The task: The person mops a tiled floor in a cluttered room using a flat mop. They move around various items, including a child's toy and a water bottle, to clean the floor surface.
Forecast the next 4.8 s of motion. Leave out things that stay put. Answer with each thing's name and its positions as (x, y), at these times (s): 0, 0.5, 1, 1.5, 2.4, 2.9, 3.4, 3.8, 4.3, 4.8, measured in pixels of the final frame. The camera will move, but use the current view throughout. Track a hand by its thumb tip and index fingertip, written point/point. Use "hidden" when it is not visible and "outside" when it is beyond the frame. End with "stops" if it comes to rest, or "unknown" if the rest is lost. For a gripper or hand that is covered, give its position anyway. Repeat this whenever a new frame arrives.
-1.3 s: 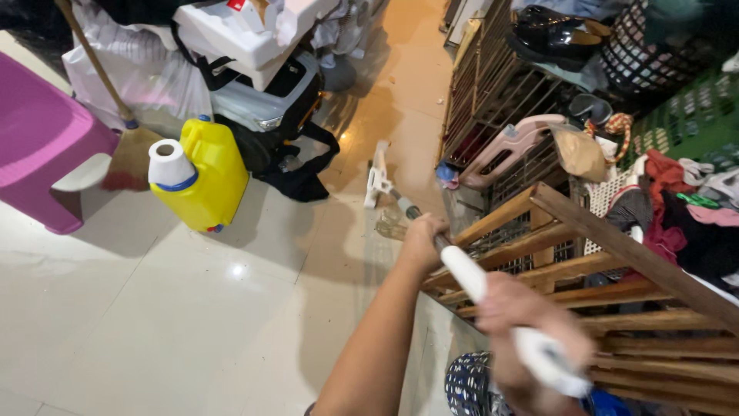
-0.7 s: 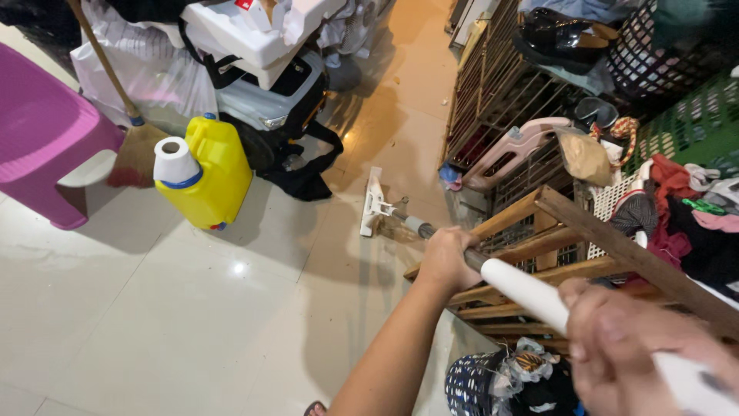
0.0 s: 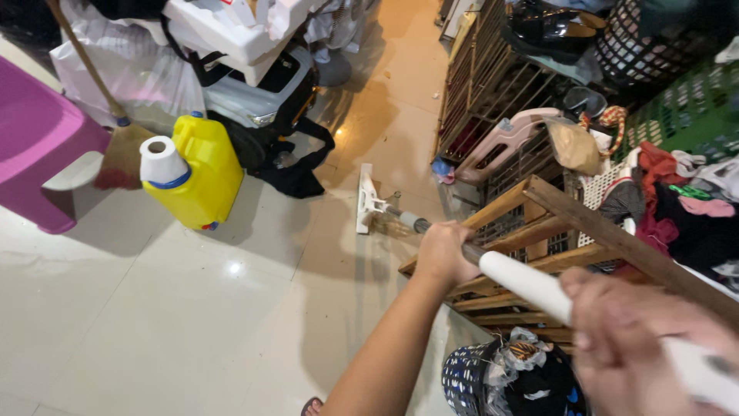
white flat mop with long handle: (469, 251) (494, 240) (458, 249) (485, 260) (487, 256) (509, 276) (467, 203) (490, 101) (482, 75) (473, 47)
left hand: (483, 257)/(473, 244) (509, 239)/(494, 231) (476, 250)/(465, 245) (497, 260)/(484, 256) (497, 247)/(483, 253) (514, 276)/(503, 268) (467, 207)/(460, 209) (498, 117)/(484, 121) (493, 91)/(480, 97) (484, 76)/(470, 81)
right hand: (596, 325)/(614, 358) (716, 242)/(705, 302) (565, 302)/(554, 331) (681, 303)/(687, 366) (643, 311)/(671, 340) outside (557, 237)/(556, 251) (560, 91)/(554, 95) (532, 74)/(551, 63) (517, 34)/(527, 22)

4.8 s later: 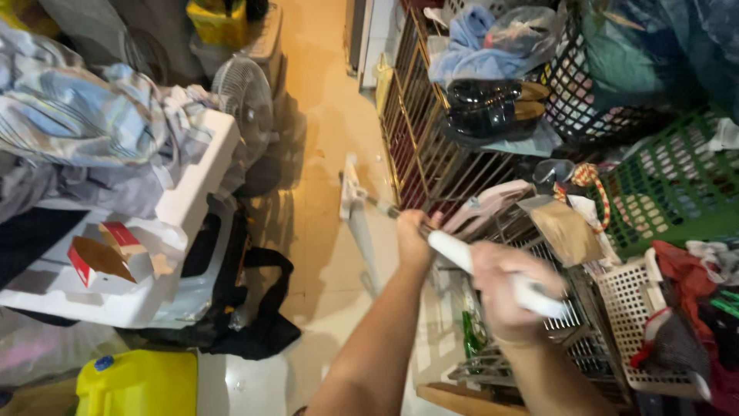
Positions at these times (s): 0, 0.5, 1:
white flat mop with long handle: (425, 231) (434, 236) (471, 241)
left hand: (441, 219)/(428, 229) (446, 222)/(433, 233) (476, 243)/(464, 239)
right hand: (491, 270)/(501, 269) (521, 269)/(524, 264) (628, 250)/(610, 262)

